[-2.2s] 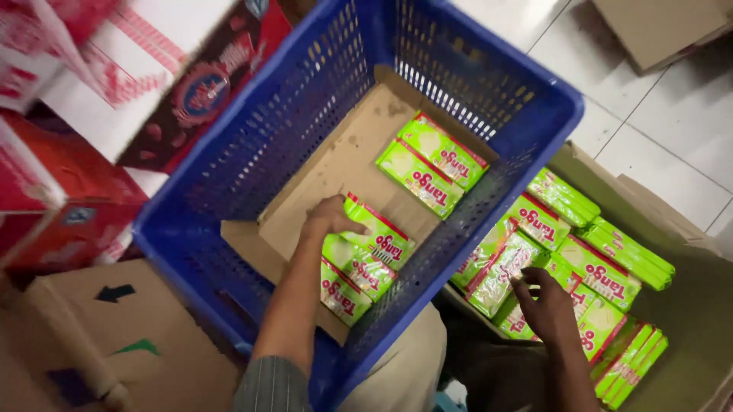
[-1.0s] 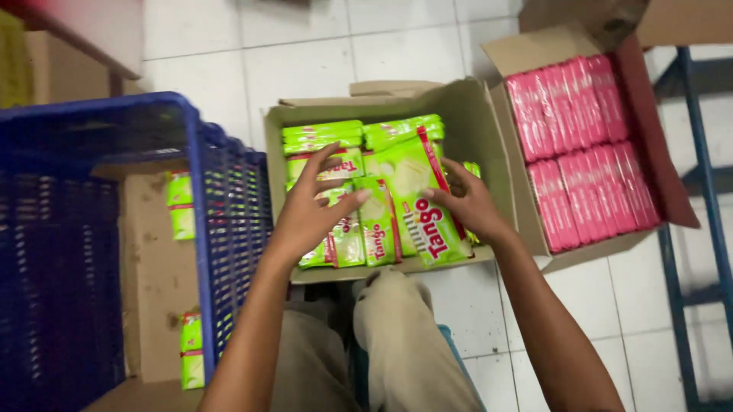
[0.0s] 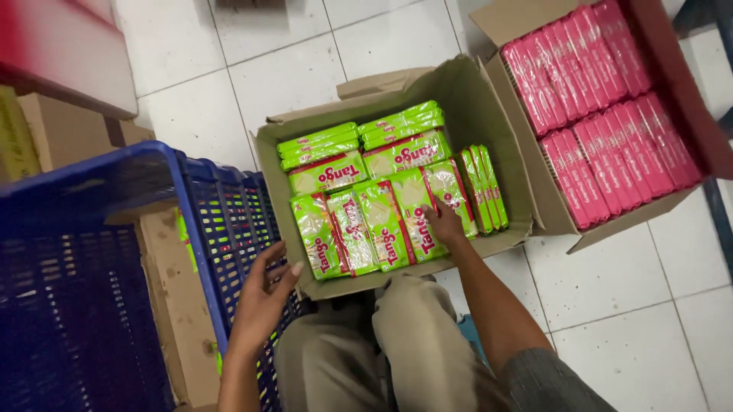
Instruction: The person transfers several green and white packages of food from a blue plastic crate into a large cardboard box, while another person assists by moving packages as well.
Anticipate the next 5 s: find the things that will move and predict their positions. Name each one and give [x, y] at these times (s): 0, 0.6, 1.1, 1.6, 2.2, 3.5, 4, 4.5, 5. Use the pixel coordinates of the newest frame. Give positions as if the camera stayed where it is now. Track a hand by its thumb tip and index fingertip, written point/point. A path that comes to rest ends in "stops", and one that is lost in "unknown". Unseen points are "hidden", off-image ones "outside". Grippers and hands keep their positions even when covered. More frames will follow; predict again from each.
green Tango wafer pack bundle: [224, 368] [224, 368] [224, 368] [221, 367] [109, 375] [476, 193] [458, 196] stops
left hand: [297, 268]/[286, 244] [100, 335]/[101, 320] [226, 343]/[202, 339] [237, 362]/[212, 351] [152, 372]/[110, 364] [379, 203]/[370, 165] [311, 267]/[301, 242] [237, 305]/[229, 291] [155, 356]/[147, 336]
right hand: [424, 205]/[435, 196] [336, 241]/[315, 223] [302, 265]/[282, 244] [290, 262]/[284, 248] [326, 247]/[320, 232] [476, 182]/[498, 179] [468, 203]/[484, 184] [446, 213]/[462, 189] [406, 221]/[406, 194]

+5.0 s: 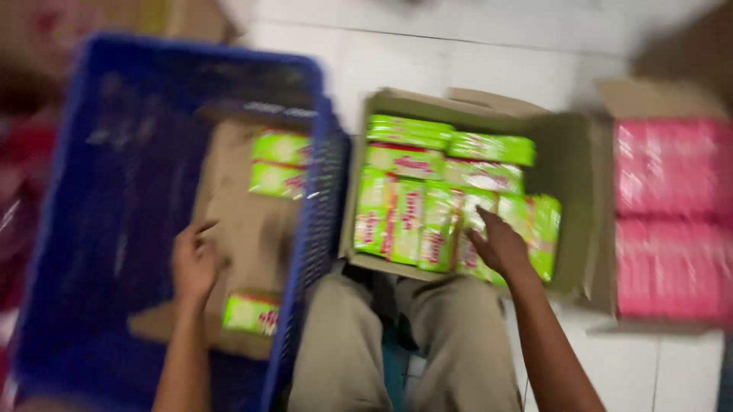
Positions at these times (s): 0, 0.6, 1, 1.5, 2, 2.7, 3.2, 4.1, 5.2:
green Tango wafer pack bundle: [252, 315] [259, 323] [254, 331] [224, 300] [197, 203] [516, 175] [511, 171] [482, 166] [489, 168]
left hand: [212, 244]/[211, 223] [265, 315]/[236, 299] [250, 322]/[242, 320] [236, 298]/[210, 276] [178, 222]/[114, 168] [425, 201]/[406, 188] [403, 200]/[397, 191] [235, 129]/[232, 110] [265, 187]/[261, 195]
right hand: [471, 232]/[478, 210] [368, 273]/[368, 253] [361, 271]/[362, 253] [376, 270]/[373, 254] [403, 257]/[405, 226] [551, 169]/[572, 187] [540, 164]/[543, 177] [478, 166]/[497, 152] [361, 214]/[378, 200]

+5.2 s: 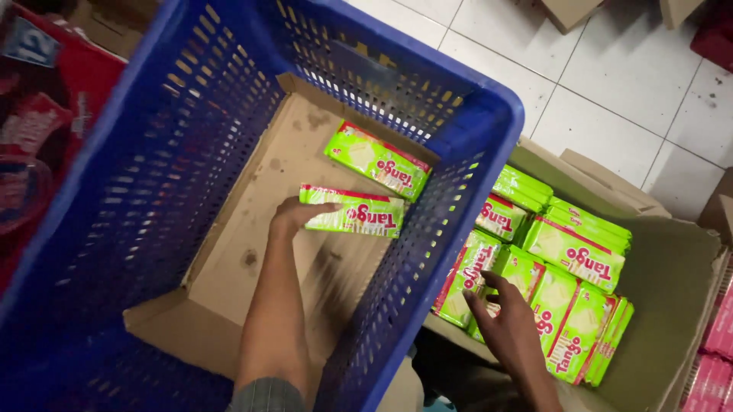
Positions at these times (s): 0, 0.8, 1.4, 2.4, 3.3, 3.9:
green Tango wafer pack bundle: [352, 212] [480, 266] [574, 225] [537, 210] [518, 209] [512, 212]
left hand: [340, 207]/[324, 207] [420, 256]/[288, 157] [572, 223]/[531, 181] [543, 199]/[516, 182] [532, 223]/[521, 186] [553, 228]/[542, 197]
right hand: [466, 292]/[481, 275] [520, 331]/[524, 308] [571, 317]/[567, 300] [542, 300]/[546, 280] [615, 269]/[623, 258] [609, 250]/[622, 268]

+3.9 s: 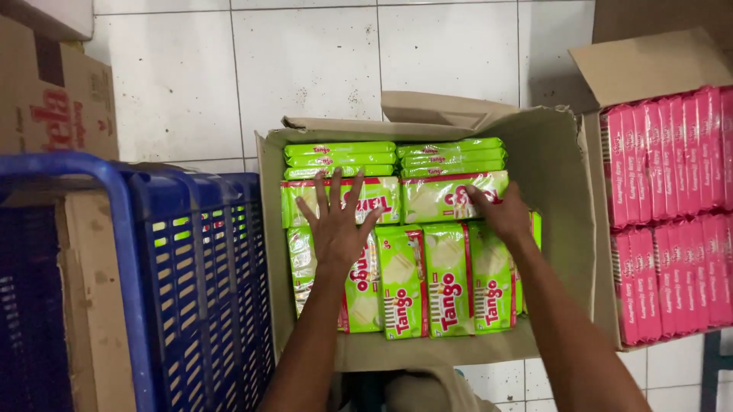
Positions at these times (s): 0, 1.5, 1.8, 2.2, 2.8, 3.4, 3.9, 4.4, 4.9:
green Tango wafer pack bundle: hidden [216, 206] [219, 228] [131, 303] [307, 372] [485, 273] [352, 280] [362, 281] [363, 283]
left hand: [382, 207]/[360, 174] [186, 219]/[198, 193] [190, 231]/[191, 213] [131, 358]/[57, 320] outside [353, 324]/[330, 299] [338, 308]/[308, 287] [372, 297]/[341, 280] [350, 323]/[340, 301]
right hand: [466, 187]/[499, 191] [284, 317]/[286, 276] [270, 321]/[277, 284] [240, 360]/[253, 313] outside [505, 314]/[537, 273] [358, 302]/[375, 274] [371, 310]/[408, 272] [393, 319]/[399, 279]

